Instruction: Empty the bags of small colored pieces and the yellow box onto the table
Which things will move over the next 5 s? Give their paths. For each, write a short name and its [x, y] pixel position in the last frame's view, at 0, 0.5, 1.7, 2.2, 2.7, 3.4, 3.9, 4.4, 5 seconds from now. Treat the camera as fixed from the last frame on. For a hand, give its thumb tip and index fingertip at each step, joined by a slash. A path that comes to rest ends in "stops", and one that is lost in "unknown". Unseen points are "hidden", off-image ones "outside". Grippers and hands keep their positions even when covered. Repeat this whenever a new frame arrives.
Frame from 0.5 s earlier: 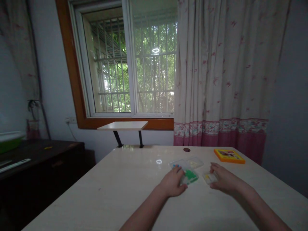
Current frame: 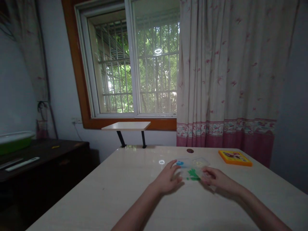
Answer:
small clear case for yellow pieces: [205, 178] [139, 162] [142, 164] [140, 163] [140, 167] [139, 162] [136, 161] [130, 161] [132, 160]
left hand: [181, 180]/[181, 168] [140, 157]/[141, 156] [141, 159]/[143, 157] [136, 159]/[139, 158] [135, 163]/[137, 164] [135, 159]/[136, 157] [136, 159]/[134, 157] [129, 156]/[126, 157] [132, 163]/[132, 160]
right hand: [197, 179]/[195, 175] [139, 162]/[140, 158] [142, 171]/[139, 165] [145, 169]/[143, 160] [148, 170]/[144, 165] [144, 167]/[142, 157] [143, 167]/[139, 162] [172, 168]/[169, 169] [196, 187]/[193, 179]

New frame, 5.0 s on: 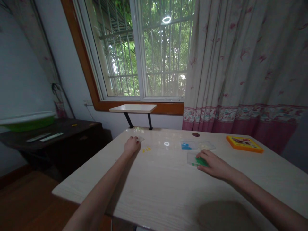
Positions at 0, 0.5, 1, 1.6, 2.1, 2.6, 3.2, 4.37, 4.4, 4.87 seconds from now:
clear case for green pieces: [197, 159] [184, 154] [146, 143] [150, 144] [151, 145] [151, 147] [149, 143] [151, 141] [152, 140] [148, 142]
left hand: [139, 142]/[139, 139] [142, 136]/[144, 137] [146, 139]/[150, 136] [152, 145]/[149, 137] [153, 146]/[150, 137] [150, 144]/[149, 136] [144, 141]/[147, 140] [145, 142]/[146, 135] [146, 143]/[147, 136] [150, 146]/[146, 136]
right hand: [200, 166]/[197, 159] [183, 159]/[181, 149] [148, 147]/[150, 138] [151, 150]/[150, 145] [153, 150]/[151, 147] [154, 149]/[152, 142] [155, 149]/[154, 141] [157, 148]/[156, 140] [157, 148]/[156, 140] [156, 150]/[152, 139]

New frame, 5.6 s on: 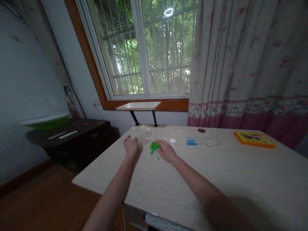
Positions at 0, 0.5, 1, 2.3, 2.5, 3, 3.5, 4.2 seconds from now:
clear case for blue pieces: [194, 141] [192, 141] [183, 141] [158, 142] [158, 142] [157, 142] [151, 139] [154, 137]
left hand: [135, 139]/[131, 136] [140, 140]/[142, 139] [145, 139]/[146, 137] [159, 149]/[156, 135] [159, 149]/[157, 135] [156, 147]/[156, 134] [147, 143]/[148, 140] [158, 144]/[156, 135]
right hand: [160, 148]/[154, 143] [187, 137]/[186, 135] [185, 145]/[182, 135] [160, 148]/[161, 146] [160, 148]/[160, 145] [161, 147]/[159, 139] [163, 147]/[160, 138] [161, 144]/[160, 134]

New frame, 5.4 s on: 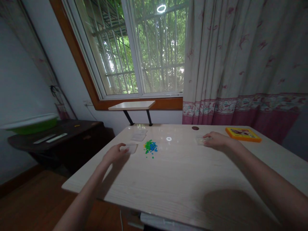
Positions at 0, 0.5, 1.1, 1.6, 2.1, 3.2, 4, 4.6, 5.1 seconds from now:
clear case for blue pieces: [130, 148] [135, 144] [132, 143] stops
clear case for pale pieces: [202, 141] [196, 139] [155, 138] [155, 140] [154, 140] [148, 141] [125, 154] [128, 152] [126, 151]
yellow box with picture label: [243, 133] [243, 133] [243, 133] [243, 133] [243, 133] [243, 133] [241, 134] [208, 140] [196, 140]
left hand: [128, 148]/[125, 146] [134, 143]/[134, 139] [155, 144]/[152, 132] [153, 149]/[152, 133] [151, 148]/[152, 134] unknown
right hand: [206, 143]/[204, 139] [200, 142]/[196, 135] [155, 139]/[156, 133] [157, 147]/[155, 143] [158, 147]/[156, 141] [158, 146]/[153, 139] [234, 141]/[240, 133] [208, 146]/[206, 137] [193, 144]/[189, 133]

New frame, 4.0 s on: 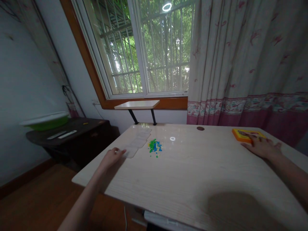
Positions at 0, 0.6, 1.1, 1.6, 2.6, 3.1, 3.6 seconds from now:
yellow box with picture label: [249, 135] [214, 141] [201, 140] [157, 132] [155, 135] [156, 136] [155, 133]
left hand: [125, 150]/[120, 151] [130, 146]/[124, 146] [142, 140]/[142, 140] [160, 145]/[159, 130] [151, 143]/[153, 137] [146, 142]/[152, 132] [158, 145]/[159, 132]
right hand: [242, 142]/[248, 134] [214, 147]/[212, 138] [197, 145]/[194, 133] [155, 139]/[162, 124] [164, 149]/[162, 124] [166, 149]/[163, 126] [158, 142]/[159, 121]

